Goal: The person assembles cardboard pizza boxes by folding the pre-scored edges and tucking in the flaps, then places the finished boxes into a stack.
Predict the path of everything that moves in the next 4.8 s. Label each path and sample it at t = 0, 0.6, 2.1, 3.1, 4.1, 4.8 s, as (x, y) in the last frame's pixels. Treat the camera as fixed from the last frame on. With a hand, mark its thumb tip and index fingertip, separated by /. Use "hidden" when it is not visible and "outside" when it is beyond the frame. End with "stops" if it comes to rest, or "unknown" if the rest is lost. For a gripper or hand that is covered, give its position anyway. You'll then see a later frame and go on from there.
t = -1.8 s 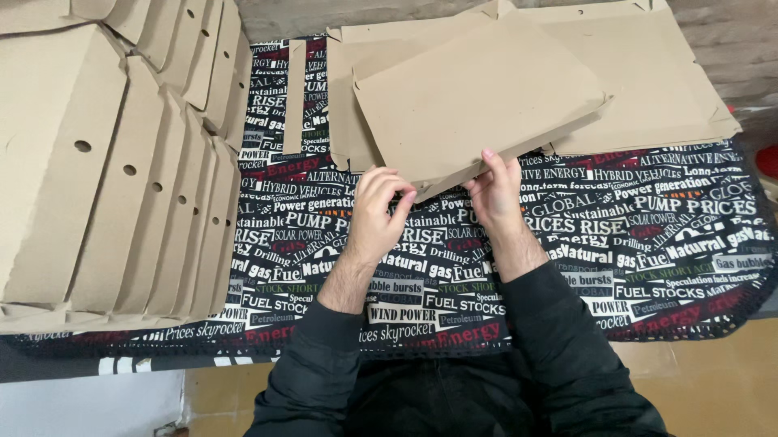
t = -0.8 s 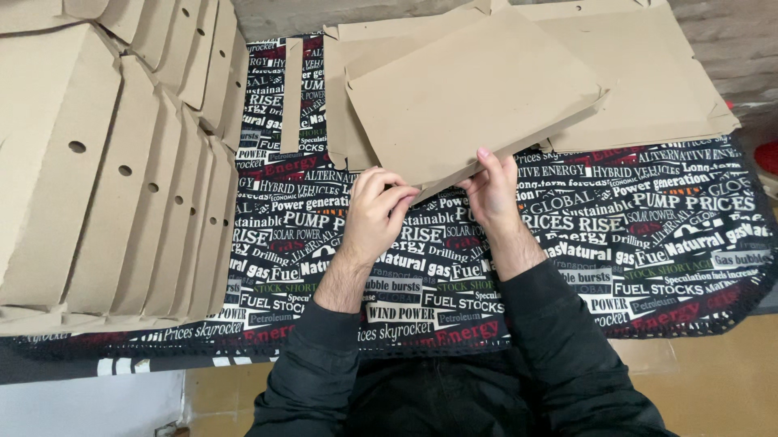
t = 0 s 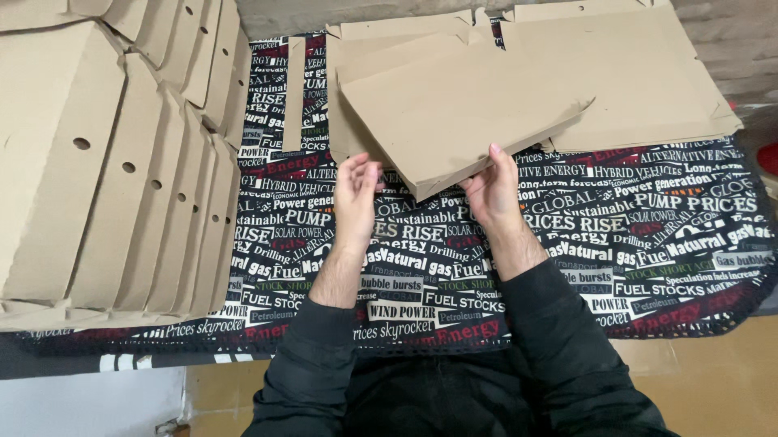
brown cardboard pizza box base: (456, 115) (423, 121) (470, 108) (476, 109) (454, 98) (435, 120)
left hand: (371, 170)/(364, 159) (355, 165)/(368, 156) (373, 175)/(363, 161) (429, 201)/(426, 191) (359, 163)/(365, 159) (335, 163)/(340, 154)
right hand: (491, 148)/(481, 146) (477, 158)/(466, 150) (540, 109)/(532, 118) (521, 137)/(510, 138) (508, 145)/(492, 142) (587, 120)/(509, 115)

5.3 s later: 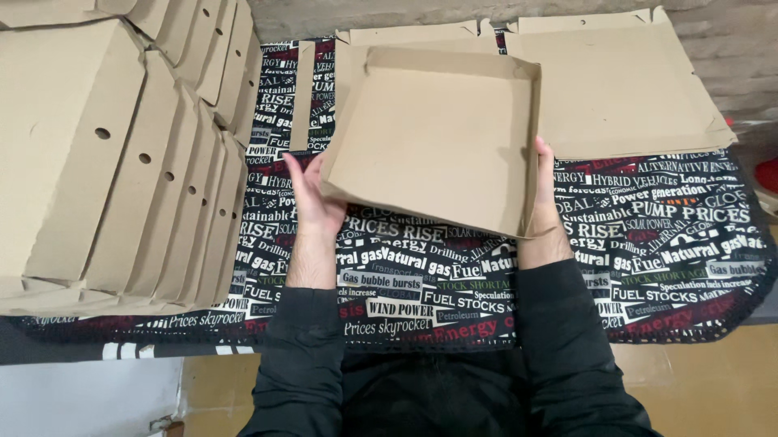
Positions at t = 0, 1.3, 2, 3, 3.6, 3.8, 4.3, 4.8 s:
brown cardboard pizza box base: (435, 137) (467, 104) (401, 140) (376, 153) (374, 152) (373, 151) (380, 151) (380, 151)
brown cardboard pizza box lid with holes: (617, 85) (617, 85) (617, 85) (617, 85) (613, 78) (617, 74) (650, 96) outside
left hand: (278, 156)/(335, 149) (431, 199)/(426, 202) (467, 234)/(453, 231) (458, 241)/(440, 237) (456, 239)/(441, 236) (455, 239)/(441, 235) (501, 215)/(489, 198) (538, 179)/(525, 171)
right hand: (547, 126)/(519, 131) (503, 143)/(494, 141) (480, 146)/(475, 156) (565, 147)/(577, 152) (565, 146)/(569, 152) (591, 143)/(592, 151) (664, 93)/(663, 101) (616, 166)/(622, 173)

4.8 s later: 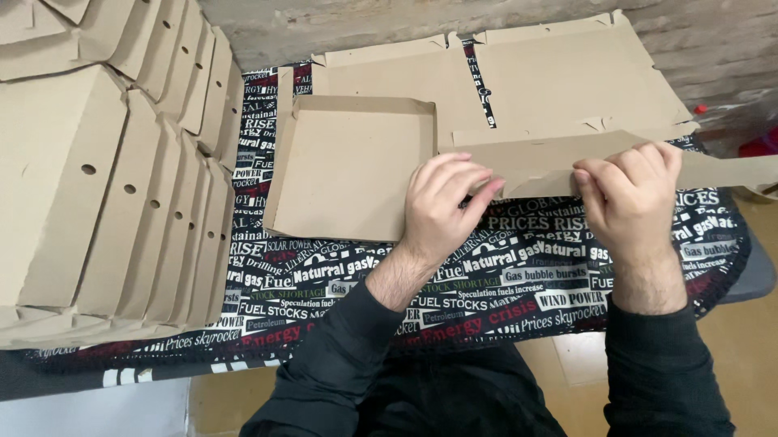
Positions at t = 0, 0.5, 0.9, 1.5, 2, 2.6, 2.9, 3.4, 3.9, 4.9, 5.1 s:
brown cardboard pizza box lid with holes: (596, 164) (588, 166) (589, 166) (586, 172) (563, 145) (407, 143) (393, 145) (443, 103) (438, 114) (455, 102) (427, 105)
left hand: (500, 182)/(487, 176) (497, 181)/(506, 164) (496, 181)/(514, 166) (518, 205)/(504, 183) (448, 176)/(437, 163) (307, 198)/(300, 198) (306, 198)/(299, 199) (416, 216)/(403, 193) (395, 204)/(392, 201) (377, 198)/(371, 183) (327, 182)/(313, 168)
right hand: (576, 164)/(583, 170) (561, 168)/(569, 171) (559, 169)/(565, 171) (556, 178)/(564, 176) (554, 215)/(560, 198) (541, 129)/(508, 127) (507, 127)/(488, 132) (476, 154)/(479, 149) (490, 148)/(487, 147) (480, 159)/(483, 152) (467, 170)/(466, 159)

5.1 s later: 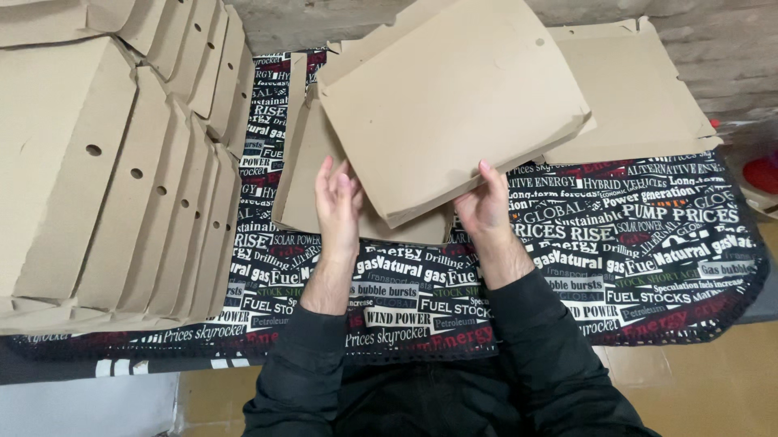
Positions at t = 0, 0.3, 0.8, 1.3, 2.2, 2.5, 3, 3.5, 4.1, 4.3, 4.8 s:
brown cardboard pizza box base: (311, 164) (311, 164) (311, 164) (311, 164) (311, 164) (311, 164) (311, 164) (311, 164) (311, 164) (311, 164) (365, 169)
brown cardboard pizza box lid with holes: (452, 103) (415, 111) (425, 148) (437, 111) (467, 109) (460, 102) (450, 103) (418, 108) (444, 148) (445, 148) (571, 83)
left hand: (341, 176)/(326, 160) (333, 175)/(316, 159) (310, 179)/(308, 162) (341, 190)/(321, 165) (426, 222)/(422, 221) (422, 219)/(420, 217) (369, 193)/(360, 173) (346, 181)/(338, 163) (339, 186)/(344, 165) (334, 186)/(338, 171) (313, 240)/(295, 194)
right hand: (481, 172)/(480, 160) (484, 161)/(466, 132) (575, 130)/(523, 115) (526, 134)/(505, 128) (505, 150)/(504, 146) (491, 162)/(494, 153) (495, 156)/(490, 139) (546, 155)/(489, 123) (555, 144)/(545, 143) (554, 140)/(544, 142) (632, 152)/(610, 115)

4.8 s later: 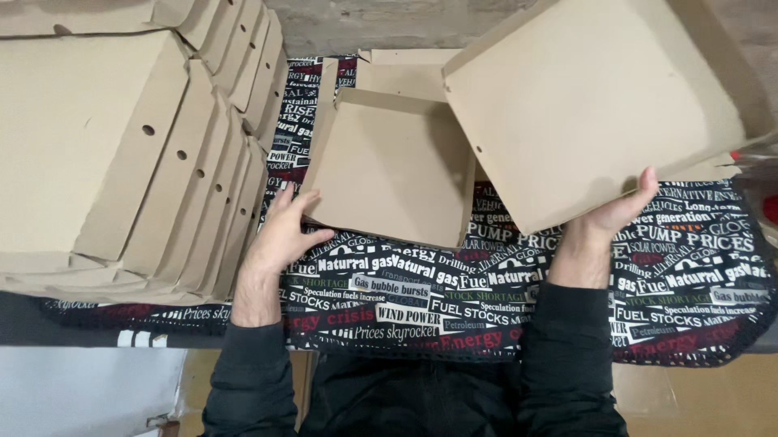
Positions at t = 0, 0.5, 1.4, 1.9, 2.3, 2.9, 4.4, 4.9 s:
brown cardboard pizza box base: (395, 168) (406, 171) (402, 172) (388, 202) (389, 234) hidden (358, 251) (365, 241)
brown cardboard pizza box lid with holes: (596, 103) (637, 77) (402, 63) (397, 133) (404, 162) (407, 164) stops
left hand: (331, 236)/(318, 191) (342, 246)/(327, 239) (346, 247)/(330, 240) (343, 244)/(328, 219) (341, 243)/(311, 199) (337, 245)/(321, 205) (340, 254)/(323, 213) (339, 246)/(326, 209)
right hand: (653, 173)/(632, 137) (690, 103)/(714, 83) (444, 88)/(452, 66) (412, 181)/(407, 156) (400, 230)/(393, 215) (403, 233)/(394, 216) (402, 253)/(401, 239) (406, 234)/(401, 225)

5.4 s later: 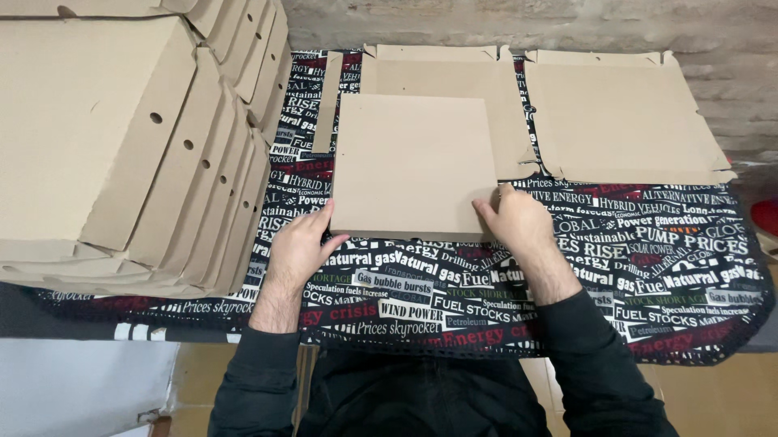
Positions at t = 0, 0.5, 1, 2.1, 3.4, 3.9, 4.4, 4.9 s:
brown cardboard pizza box lid with holes: (413, 164) (413, 164) (410, 157) (421, 137) outside outside outside outside
left hand: (345, 239)/(333, 201) (342, 238)/(325, 203) (333, 222)/(324, 205) (392, 208)/(369, 197) outside outside (29, 222)/outside (383, 200)/(380, 199)
right hand: (476, 208)/(501, 198) (472, 205)/(494, 204) (474, 192)/(488, 195) (493, 182)/(487, 172) (501, 177)/(466, 198) (498, 178)/(463, 205) (494, 182)/(461, 208) (437, 213)/(436, 215)

